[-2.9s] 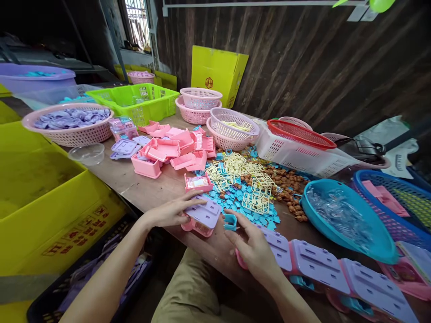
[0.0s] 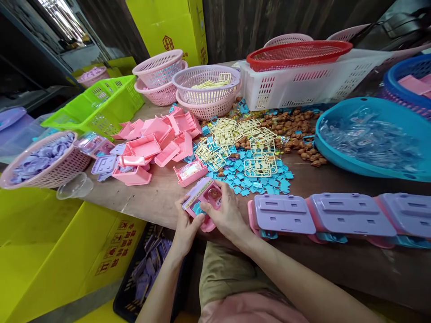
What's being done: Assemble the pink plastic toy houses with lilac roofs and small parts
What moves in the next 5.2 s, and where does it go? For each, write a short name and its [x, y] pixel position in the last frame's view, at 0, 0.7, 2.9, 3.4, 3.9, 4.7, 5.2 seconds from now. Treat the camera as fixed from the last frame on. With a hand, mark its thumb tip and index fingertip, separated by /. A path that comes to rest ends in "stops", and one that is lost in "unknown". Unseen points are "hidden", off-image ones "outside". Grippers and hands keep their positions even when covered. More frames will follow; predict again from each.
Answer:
pink toy house with lilac roof: [203, 201] [213, 205] [208, 203] stops
pink toy house with lilac roof: [281, 216] [266, 216] [256, 208] stops
left hand: [202, 211]/[189, 198] [223, 218]/[226, 188] [234, 157]/[231, 159] [242, 155]/[238, 152] [227, 153]/[231, 158] [228, 166]/[229, 167] [230, 150]/[229, 154]
right hand: [203, 202]/[211, 183] [270, 229]/[258, 195] [240, 155]/[240, 152] [236, 151]/[237, 147] [242, 137]/[241, 142] [234, 163]/[236, 160] [238, 141]/[237, 149]

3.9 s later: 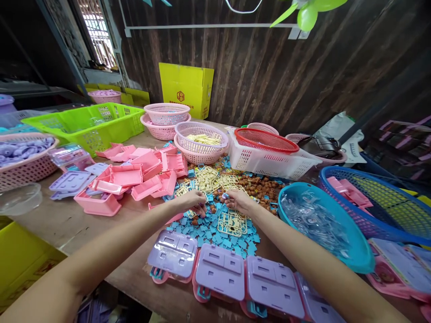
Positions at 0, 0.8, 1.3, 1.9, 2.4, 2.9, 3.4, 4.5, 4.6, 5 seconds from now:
pink toy house with lilac roof: [317, 303] [317, 303] [317, 303] [331, 312] [319, 298] [319, 298] [319, 298] [330, 307] stops
left hand: [204, 202]/[207, 207] [203, 215]/[203, 216] [207, 203]/[205, 207] [295, 309]/outside [334, 304]/[335, 305] outside outside [328, 313]/[334, 281] [328, 316]/[334, 281] [324, 309]/[332, 278]
right hand: [220, 190]/[219, 194] [209, 212]/[211, 210] [216, 195]/[213, 202] [368, 314]/[359, 304] outside outside outside outside stops

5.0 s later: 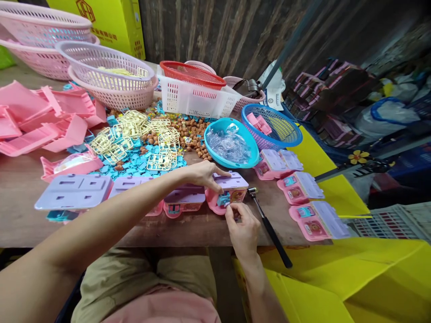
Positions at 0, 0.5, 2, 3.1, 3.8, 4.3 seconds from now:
pink toy house with lilac roof: [184, 199] [184, 199] [186, 194] [187, 192] stops
left hand: [220, 192]/[231, 175] [220, 191]/[230, 175] [172, 203]/[193, 181] [181, 196]/[195, 173] [182, 194]/[194, 172] [184, 204]/[198, 179]
right hand: [230, 206]/[228, 212] [230, 205]/[227, 212] [237, 217]/[234, 215] [229, 218]/[228, 223] [189, 210]/[185, 220] [189, 214]/[189, 223]

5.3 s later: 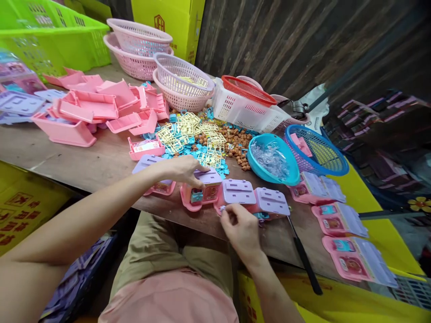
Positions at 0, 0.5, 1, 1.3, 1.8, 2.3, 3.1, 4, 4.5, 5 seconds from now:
pink toy house with lilac roof: [152, 170] [152, 170] [152, 170] [152, 170] [155, 180] [152, 180] [155, 182] [154, 189] [187, 185] [231, 181]
pink toy house with lilac roof: [238, 195] [238, 195] [238, 195] [238, 195] [238, 195] [238, 195] [238, 195] [238, 195] [233, 197] [304, 163]
pink toy house with lilac roof: [271, 204] [271, 204] [271, 204] [271, 204] [271, 204] [271, 204] [271, 204] [271, 204] [271, 204] [357, 176]
left hand: [203, 187]/[210, 171] [202, 186]/[209, 172] [203, 190]/[206, 178] [197, 198]/[214, 175] [148, 187]/[160, 165] [145, 178]/[145, 163] [151, 177]/[149, 163] [144, 187]/[149, 170] unknown
right hand: [229, 212]/[225, 217] [202, 203]/[201, 212] [200, 204]/[197, 211] [242, 217]/[237, 223] [262, 225]/[262, 228] [231, 221]/[234, 228] [153, 193]/[155, 199] [164, 201]/[161, 196] [242, 213]/[239, 181] [357, 183]/[391, 177]

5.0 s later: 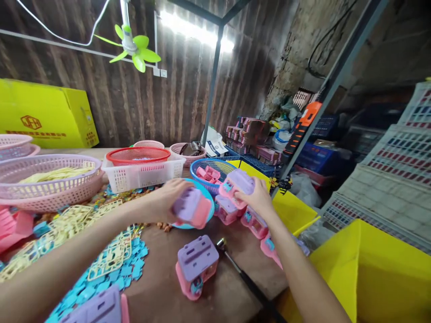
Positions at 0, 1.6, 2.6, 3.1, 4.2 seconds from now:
pink toy house with lilac roof: [98, 310] [157, 293] [271, 212] [261, 201] hidden
pink toy house with lilac roof: [197, 264] [253, 229] [300, 233] [281, 209] hidden
pink toy house with lilac roof: [191, 207] [226, 195] stops
pink toy house with lilac roof: [237, 187] [247, 187] stops
left hand: [192, 219]/[207, 191] [133, 316]/[162, 258] [268, 207]/[282, 201] [232, 210]/[243, 200] [214, 183]/[215, 181]
right hand: [235, 195]/[247, 179] [255, 245]/[256, 213] [302, 238]/[310, 224] [272, 209]/[276, 196] [214, 184]/[213, 182]

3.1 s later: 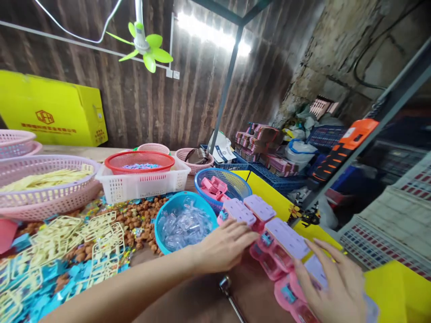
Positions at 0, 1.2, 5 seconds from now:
bunch of pink plastic house parts: [215, 188] [218, 193] [155, 222]
left hand: [243, 250]/[259, 237] [220, 198]/[221, 195] outside
right hand: [300, 261]/[305, 241] [220, 198]/[220, 195] unknown

